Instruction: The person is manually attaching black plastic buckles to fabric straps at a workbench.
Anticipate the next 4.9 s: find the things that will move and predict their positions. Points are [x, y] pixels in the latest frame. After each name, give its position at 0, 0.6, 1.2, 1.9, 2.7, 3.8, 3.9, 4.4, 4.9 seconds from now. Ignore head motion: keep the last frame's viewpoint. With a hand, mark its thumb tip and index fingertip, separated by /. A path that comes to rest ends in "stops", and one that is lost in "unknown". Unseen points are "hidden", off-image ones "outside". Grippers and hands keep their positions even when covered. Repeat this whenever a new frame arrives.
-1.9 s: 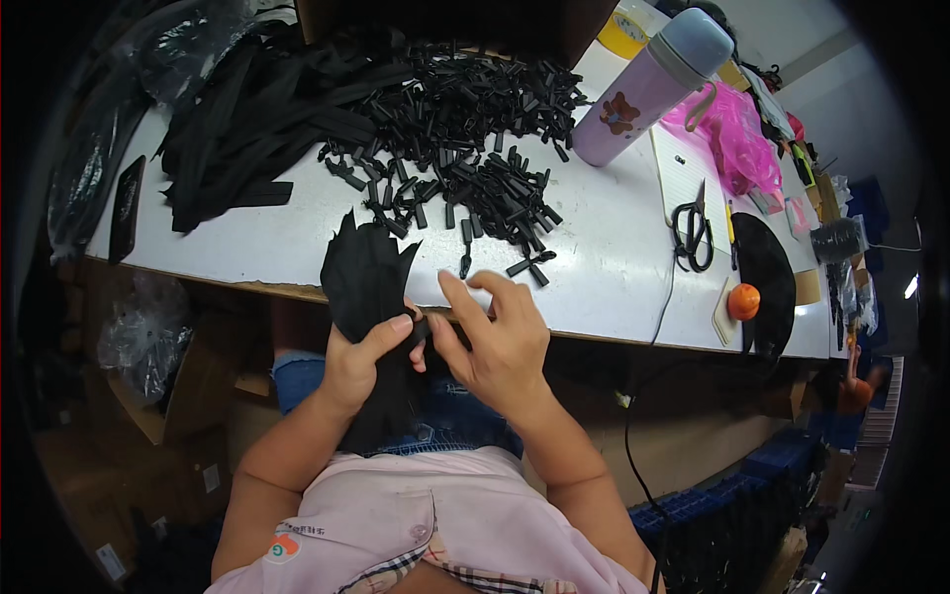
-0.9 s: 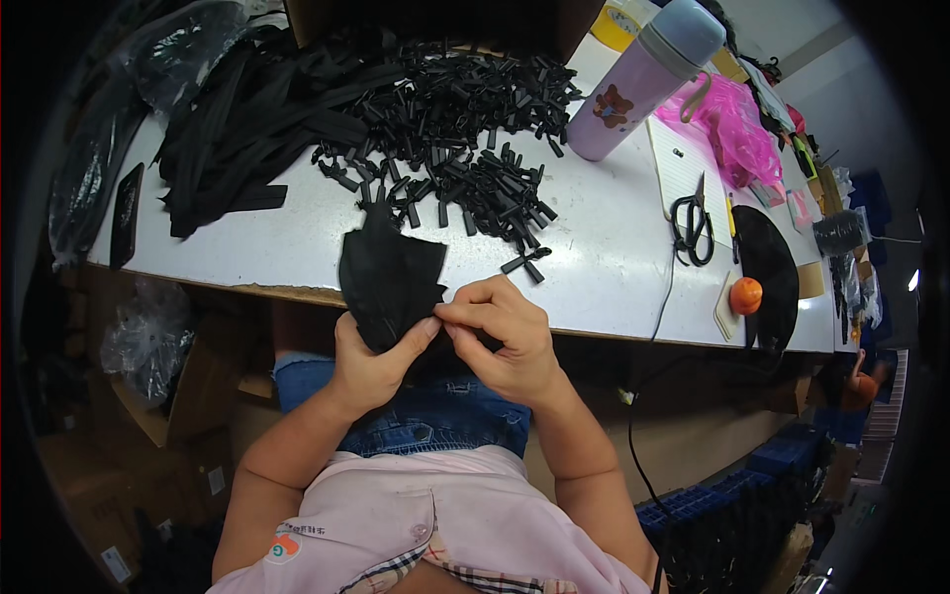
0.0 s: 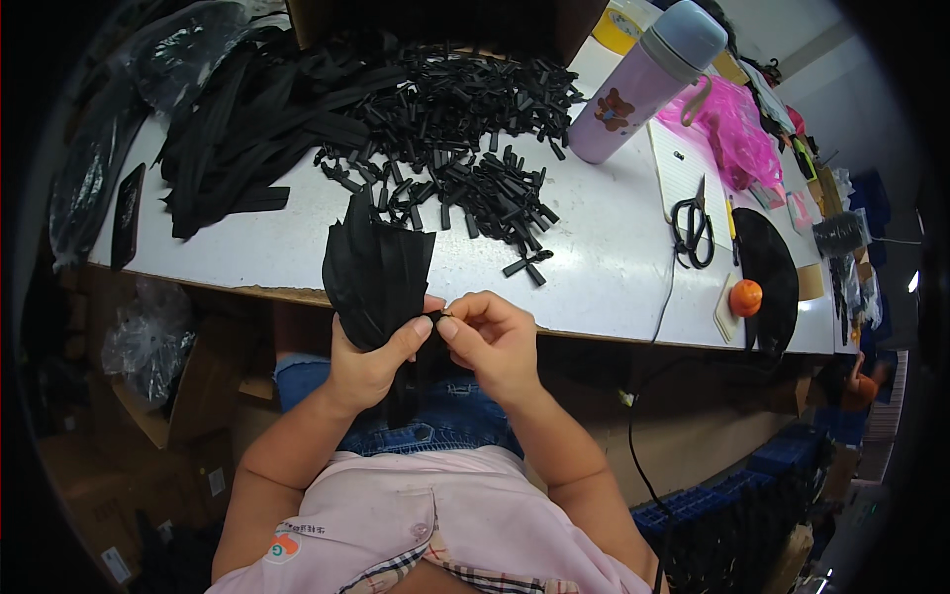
bundle of black fabric straps: [377, 285] [389, 301] [394, 307] [378, 310] [359, 319] [391, 309] [390, 305] [362, 290] [355, 288]
left hand: [428, 323]/[433, 300] [432, 338]/[433, 311] [433, 342]/[432, 321] [430, 352]/[431, 330] [419, 347]/[415, 334] [421, 351]/[438, 339] [420, 353]/[438, 343] [408, 337]/[404, 301] [405, 317]/[388, 274]
right hand: [438, 325]/[441, 326] [445, 337]/[441, 333] [447, 344]/[447, 327] [452, 349]/[450, 333] [439, 351]/[436, 338] [448, 315]/[440, 309] [450, 314]/[443, 310] [418, 328]/[417, 311] [500, 239]/[500, 224]

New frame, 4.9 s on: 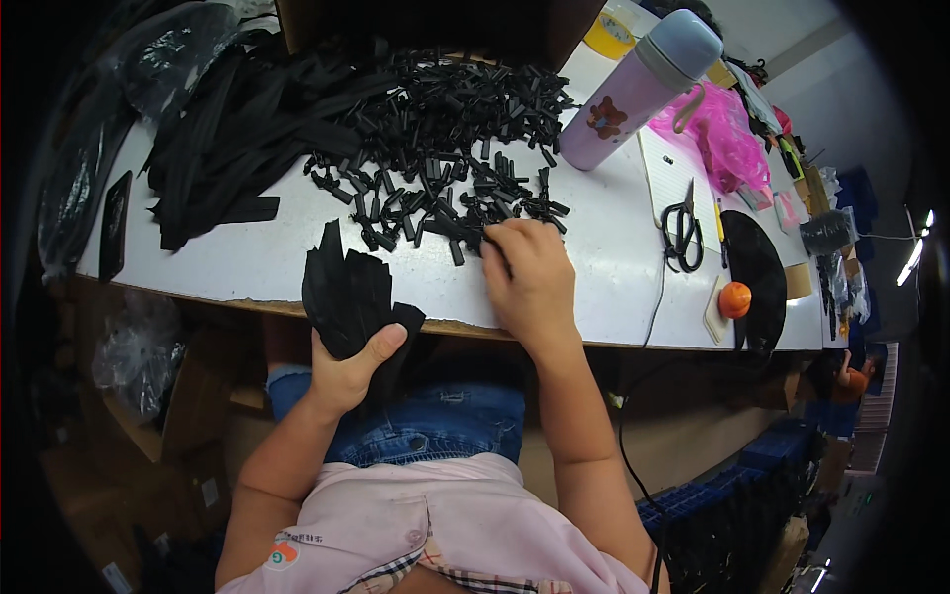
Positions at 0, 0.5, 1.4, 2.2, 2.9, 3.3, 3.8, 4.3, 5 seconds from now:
bundle of black fabric straps: [349, 301] [374, 294] [370, 352] [365, 306] [356, 318] [371, 311] [367, 315] [350, 306] [357, 305]
black plastic buckle: hidden [437, 286] [445, 279] [421, 318] [434, 301] [433, 316] hidden hidden hidden
left hand: [399, 329]/[381, 286] [424, 326]/[425, 305] [425, 363]/[427, 340] [421, 337]/[418, 323] [418, 340]/[414, 314] [423, 350]/[425, 325] [421, 347]/[424, 326] [407, 334]/[406, 324] [413, 342]/[411, 324]
right hand: [491, 248]/[491, 234] [454, 312]/[455, 295] [442, 355]/[443, 357] [446, 333]/[444, 320] [437, 341]/[439, 332] [443, 347]/[443, 345] [439, 349]/[436, 347] [422, 369]/[430, 359] [428, 339]/[424, 339]

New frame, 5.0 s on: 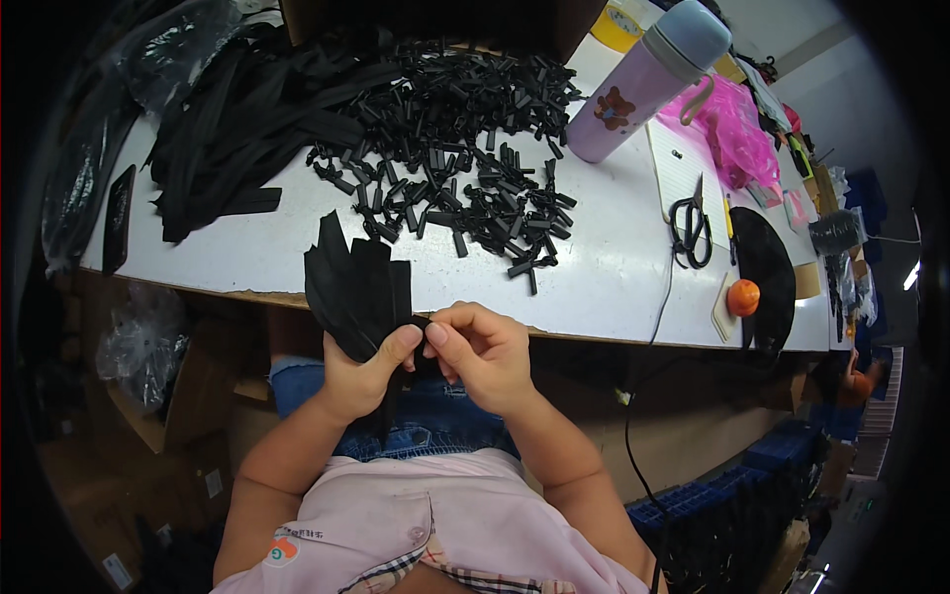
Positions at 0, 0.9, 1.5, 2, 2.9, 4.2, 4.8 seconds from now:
bundle of black fabric straps: [359, 297] [376, 287] [372, 296] [380, 294] [369, 300] [372, 301] [354, 305]
black plastic buckle: hidden [445, 290] [434, 311] [439, 310] [437, 303] hidden hidden
left hand: [416, 335]/[414, 317] [422, 316]/[421, 295] [429, 327]/[424, 300] [431, 330]/[426, 298] [422, 323]/[419, 294] [424, 338]/[425, 310] [416, 330]/[417, 318]
right hand: [432, 333]/[428, 333] [466, 292]/[466, 279] [450, 321]/[444, 303] [451, 320]/[443, 304] [443, 328]/[445, 315] [444, 339]/[438, 340] [430, 369]/[427, 350]

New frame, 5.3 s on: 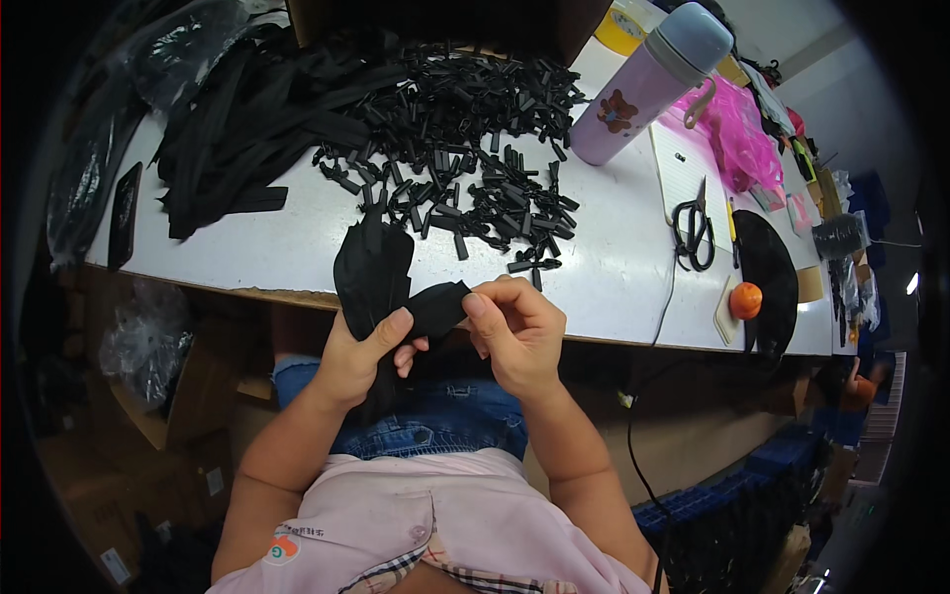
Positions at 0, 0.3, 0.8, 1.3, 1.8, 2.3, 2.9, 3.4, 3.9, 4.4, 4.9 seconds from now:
bundle of black fabric straps: [374, 287] [390, 293] [404, 279] [381, 274] [379, 293] [388, 313] [303, 328] [377, 297] [444, 340] [427, 361] [394, 295]
few black fabric straps: hidden hidden hidden hidden hidden hidden hidden hidden [485, 308] [500, 307] [586, 387]
left hand: [406, 317]/[424, 316] [424, 324]/[440, 311] [413, 300]/[432, 310] [410, 315]/[415, 326] [420, 340]/[419, 343] [437, 366]/[435, 364] [386, 320]/[400, 310] [430, 335]/[434, 324] [452, 386]/[465, 374] [435, 416]/[461, 387] [418, 347]/[431, 344]
right hand: [471, 305]/[469, 303] [476, 304]/[472, 303] [435, 387]/[434, 377] [471, 545]/[426, 566] outside [462, 474]/[441, 460] [560, 327]/[564, 304] [461, 276]/[485, 223] [465, 321]/[458, 311] [497, 323]/[489, 313] [707, 396]/[672, 374]

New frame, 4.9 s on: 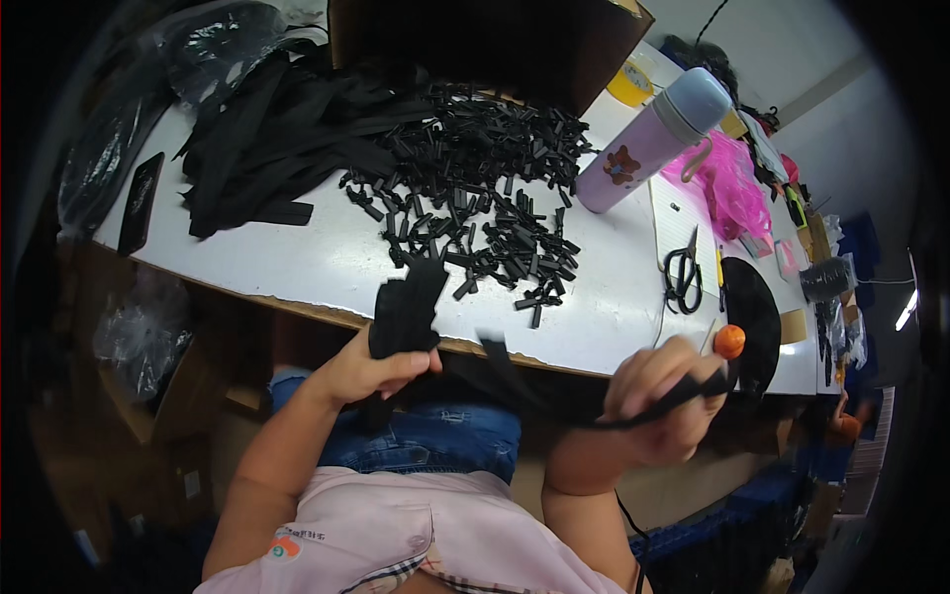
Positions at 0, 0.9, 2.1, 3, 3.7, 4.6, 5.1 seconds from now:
bundle of black fabric straps: [404, 319] [396, 338] [407, 322] [375, 326] [393, 321] [379, 318] [385, 323]
black plastic buckle: [465, 288] [465, 288] [465, 288] [465, 288] [445, 323] [448, 334] hidden
left hand: [425, 368]/[433, 367] [422, 379]/[427, 371] [422, 354]/[440, 360] [426, 358]/[423, 346] [435, 349]/[438, 338] stops
right hand: [680, 406]/[651, 391] [433, 378]/[459, 303] [481, 359]/[485, 347] [477, 321]/[482, 311] [454, 348]/[456, 341] [448, 356]/[451, 347] [448, 360]/[447, 356]

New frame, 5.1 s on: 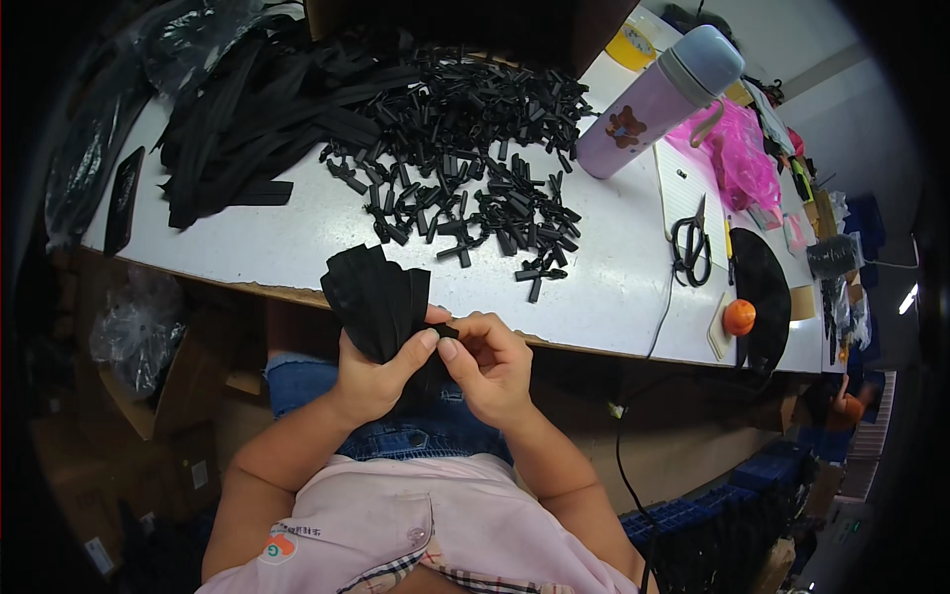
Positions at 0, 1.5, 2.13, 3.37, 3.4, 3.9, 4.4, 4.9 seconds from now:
bundle of black fabric straps: [377, 303] [415, 321] [423, 323] [391, 296] [394, 296] [387, 301] [391, 311] [377, 314]
black plastic buckle: [527, 275] [527, 275] [527, 275] [527, 275] [532, 271] [442, 305] [439, 313] [437, 305]
left hand: [432, 337]/[437, 315] [447, 365]/[442, 326] [452, 360]/[447, 342] [433, 330]/[433, 328] [434, 331]/[434, 330] [447, 344]/[440, 331] [441, 356]/[438, 341] [440, 346]/[438, 319]
right hand: [446, 342]/[446, 336] [453, 349]/[456, 326] [453, 335]/[466, 307] [549, 288]/[556, 270] [553, 286]/[559, 271] [475, 326]/[459, 327] [467, 325]/[454, 332] [451, 315]/[449, 315]

